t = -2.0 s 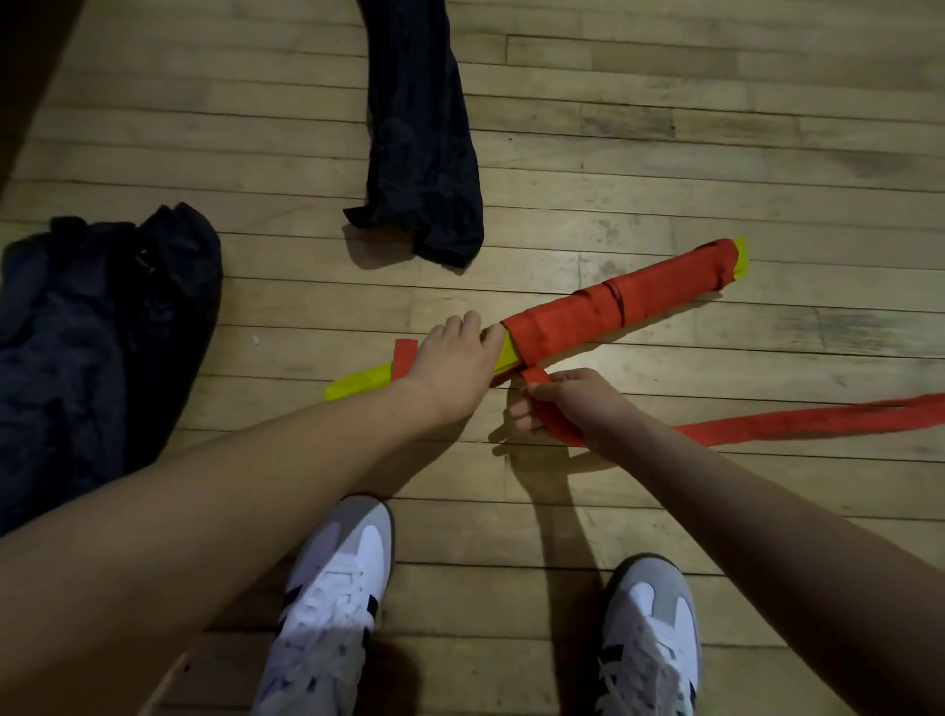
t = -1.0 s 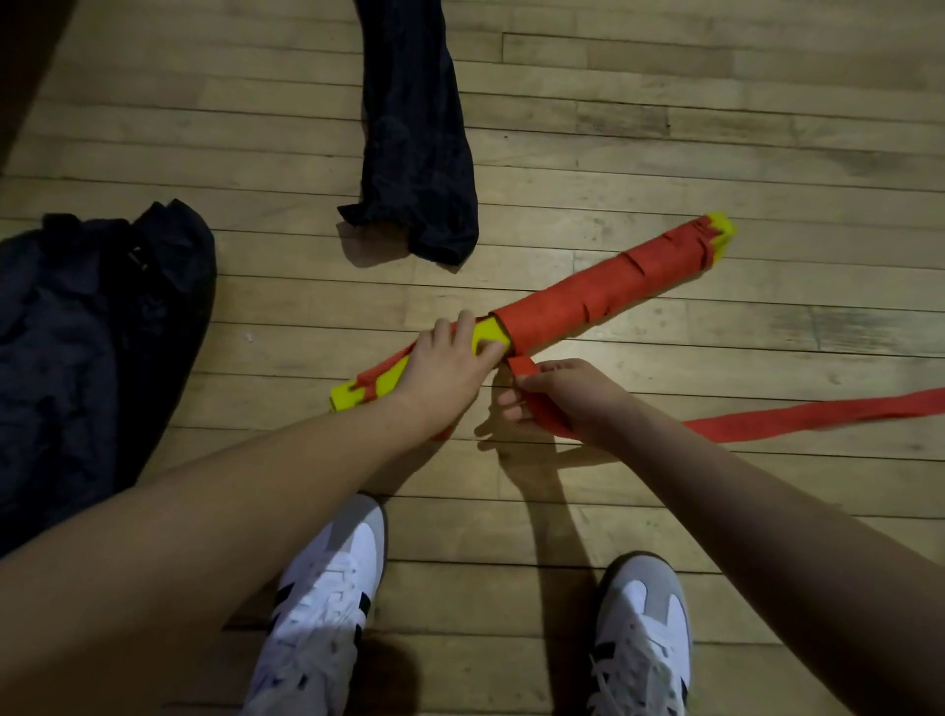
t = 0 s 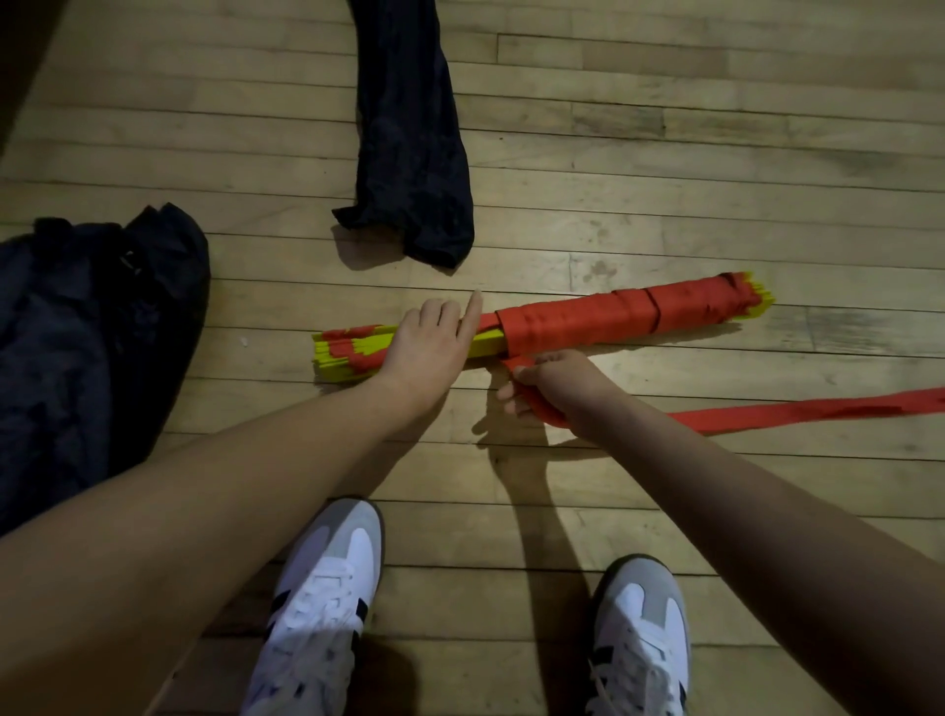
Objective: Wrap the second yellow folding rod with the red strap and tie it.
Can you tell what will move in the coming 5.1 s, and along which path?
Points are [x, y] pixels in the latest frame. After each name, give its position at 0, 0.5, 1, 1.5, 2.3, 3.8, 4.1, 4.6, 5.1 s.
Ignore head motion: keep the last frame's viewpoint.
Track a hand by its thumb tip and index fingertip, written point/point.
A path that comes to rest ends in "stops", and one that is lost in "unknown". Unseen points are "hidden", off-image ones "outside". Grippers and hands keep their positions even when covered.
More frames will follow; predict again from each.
yellow folding rod bundle: [543, 326] [547, 356] [542, 338] [543, 347] [535, 311] [545, 370] [545, 359] [504, 308] [513, 320]
red strap: [540, 404] [550, 440] [544, 425] [543, 426] [546, 422] [548, 451] [550, 447] [523, 411] [521, 413]
left hand: [450, 341]/[466, 286] [474, 380]/[478, 345] [461, 354]/[458, 307] [485, 389]/[464, 344] [446, 338]/[453, 301] [491, 409]/[483, 375] [484, 394]/[476, 344] [440, 346]/[431, 302] [456, 364]/[441, 312]
right hand: [517, 370]/[504, 375] [512, 414]/[500, 420] [512, 395]/[499, 402] [516, 401]/[495, 402] [515, 395]/[502, 401] [517, 422]/[495, 430] [523, 417]/[514, 430] [493, 380]/[486, 391] [492, 385]/[480, 392]

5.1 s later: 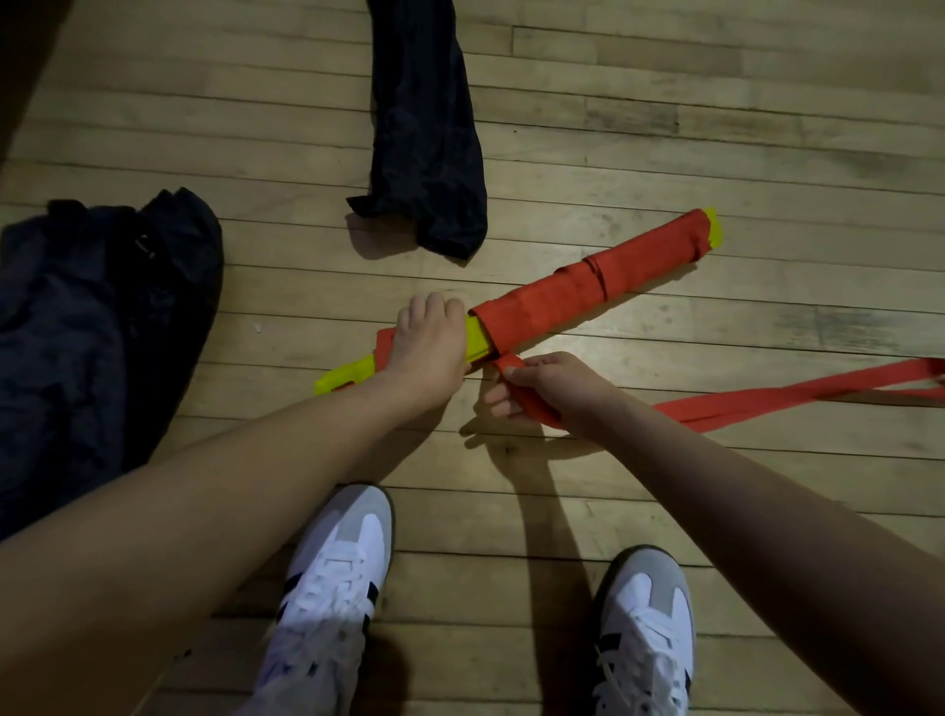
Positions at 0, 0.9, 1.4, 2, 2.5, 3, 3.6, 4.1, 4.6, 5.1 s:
yellow folding rod bundle: [526, 312] [535, 311] [554, 350] [548, 315] [549, 357] [521, 290] [532, 316] [534, 300] [551, 325] [536, 291]
red strap: [533, 403] [535, 404] [543, 430] [545, 424] [540, 429] [539, 403] [536, 416] [530, 391] [545, 415] [547, 406]
left hand: [468, 354]/[454, 302] [443, 348]/[459, 303] [460, 409]/[476, 374] [445, 346]/[457, 268] [465, 382]/[474, 339] [437, 324]/[447, 284] [453, 358]/[450, 310] [455, 345]/[446, 296] [462, 396]/[453, 340] [443, 337]/[450, 291]
right hand: [505, 374]/[493, 382] [514, 386]/[502, 387] [517, 408]/[503, 406] [507, 392]/[496, 399] [509, 397]/[495, 405] [509, 374]/[498, 378] [508, 386]/[500, 393] [514, 376]/[506, 390] [516, 390]/[510, 399] [516, 380]/[509, 391]

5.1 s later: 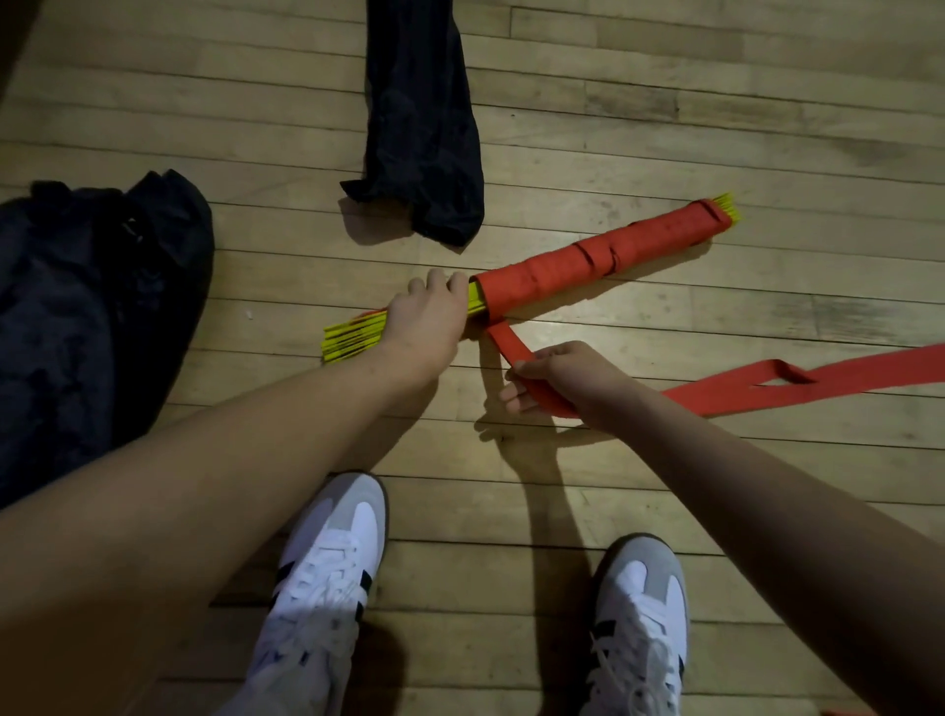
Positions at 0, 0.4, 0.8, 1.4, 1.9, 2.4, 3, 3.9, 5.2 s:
yellow folding rod bundle: [534, 278] [555, 316] [554, 314] [547, 277] [564, 314] [559, 294] [557, 305] [550, 293] [564, 286]
left hand: [439, 324]/[446, 277] [439, 400]/[453, 352] [458, 360]/[452, 321] [457, 323]/[448, 270] [489, 374]/[484, 332] [450, 326]/[469, 281] [452, 338]/[455, 300] [441, 342]/[456, 298] [456, 326]/[454, 291]
right hand: [514, 368]/[506, 379] [517, 386]/[501, 393] [509, 372]/[500, 388] [511, 355]/[506, 369] [521, 381]/[510, 386] [512, 362]/[507, 368] [513, 376]/[506, 379] [511, 375]/[502, 380] [511, 357]/[510, 369]

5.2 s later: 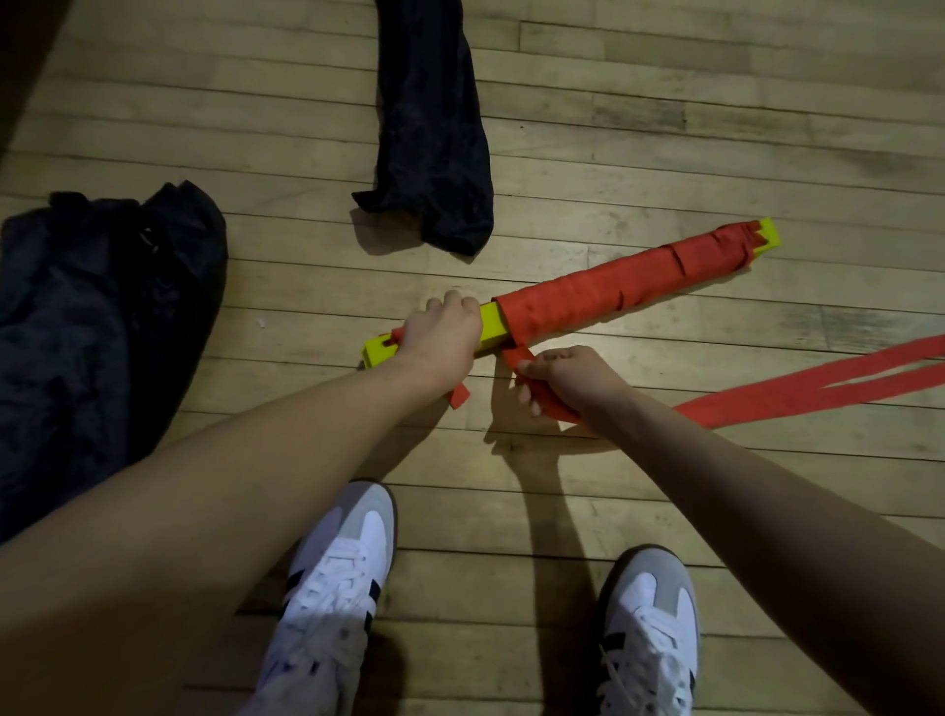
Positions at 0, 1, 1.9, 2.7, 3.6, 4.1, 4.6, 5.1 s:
yellow folding rod bundle: [573, 297] [574, 313] [558, 297] [561, 299] [575, 309] [560, 259] [577, 301] [586, 312]
red strap: [545, 399] [546, 410] [543, 410] [546, 422] [549, 421] [549, 388] [553, 408] [558, 418]
left hand: [465, 336]/[463, 301] [470, 337]/[476, 304] [470, 354]/[464, 289] [450, 359]/[468, 311] [452, 356]/[452, 312] [452, 315]/[444, 272] [478, 386]/[463, 338] [475, 371]/[479, 316]
right hand: [521, 367]/[519, 380] [519, 384]/[512, 382] [518, 387]/[509, 383] [510, 407]/[495, 375] [510, 395]/[513, 402] [514, 349]/[507, 362] [512, 384]/[507, 383] [524, 401]/[515, 403]

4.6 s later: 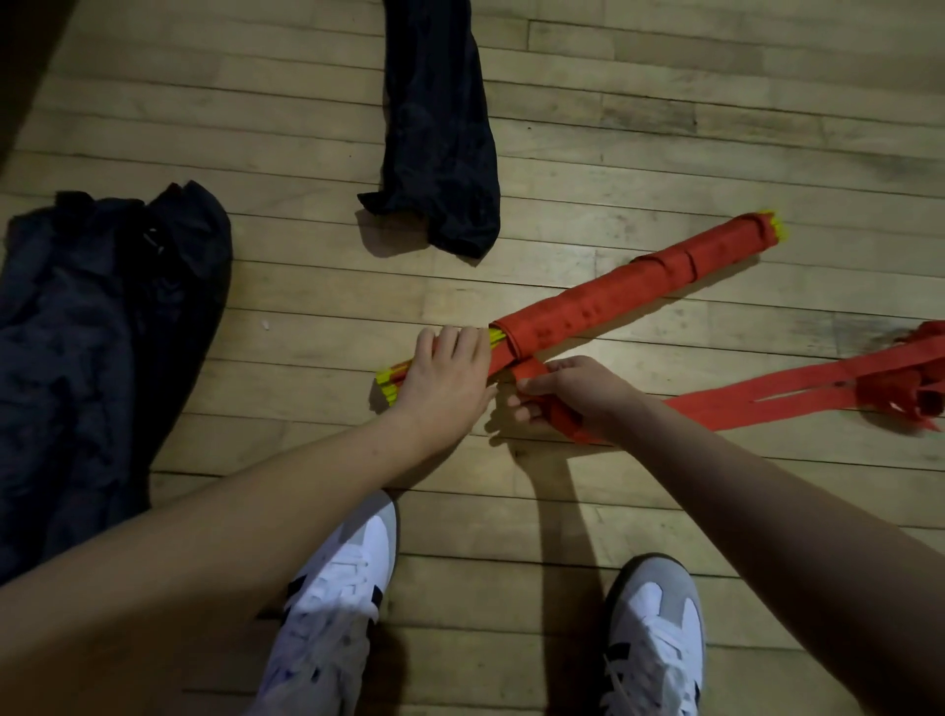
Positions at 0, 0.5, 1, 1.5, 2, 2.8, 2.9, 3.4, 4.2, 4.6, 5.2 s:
yellow folding rod bundle: [585, 306] [594, 317] [599, 313] [606, 333] [576, 287] [591, 306] [593, 297] [605, 326] stops
red strap: [560, 415] [564, 425] [554, 408] [555, 421] [540, 401] [533, 400] [535, 395] [546, 420] [550, 425] [546, 418] [545, 415]
left hand: [483, 391]/[469, 342] [480, 376]/[485, 320] [485, 359]/[481, 281] [491, 375]/[486, 341] [450, 317]/[454, 270] [455, 353]/[457, 308] [458, 344]/[459, 301] [483, 404]/[469, 359] [478, 348]/[474, 304] [495, 370]/[487, 313] [469, 370]/[469, 322]
right hand: [518, 390]/[513, 389] [530, 407]/[521, 410] [529, 362]/[511, 390] [531, 384]/[510, 397] [519, 372]/[507, 380] [527, 388]/[514, 401] [531, 380]/[518, 392] [521, 389]/[508, 396] [525, 403]/[508, 406] [520, 392]/[506, 394] [528, 385]/[515, 394]

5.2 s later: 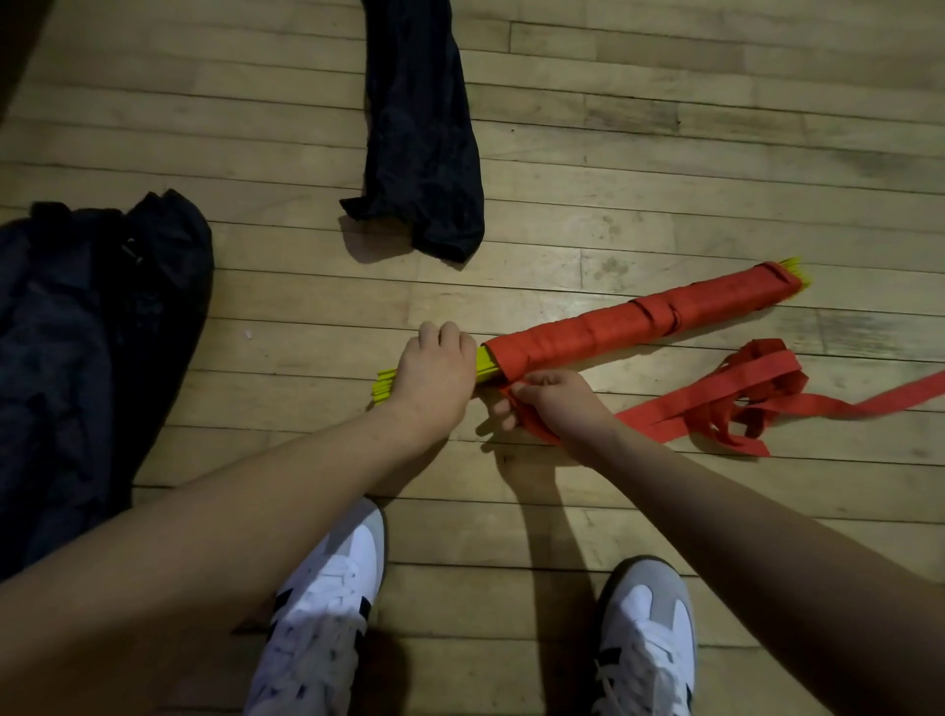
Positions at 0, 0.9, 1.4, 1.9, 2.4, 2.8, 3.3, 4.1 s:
yellow folding rod bundle: [594, 332] [579, 273] [579, 262] [588, 282] [597, 304] [602, 318] [604, 316] [611, 322]
red strap: [532, 419] [530, 392] [526, 361] [542, 399] [566, 444] [553, 433] [554, 426] [557, 438]
left hand: [455, 376]/[453, 328] [453, 353]/[467, 283] [444, 322]/[442, 274] [464, 352]/[454, 280] [476, 365]/[480, 330] [487, 375]/[469, 317] [473, 364]/[461, 320] [469, 389]/[460, 345]
right hand: [514, 390]/[501, 399] [504, 370]/[500, 373] [507, 350]/[502, 365] [507, 369]/[506, 376] [518, 420]/[500, 387] [517, 399]/[510, 408] [517, 395]/[512, 409] [512, 411]/[504, 403]

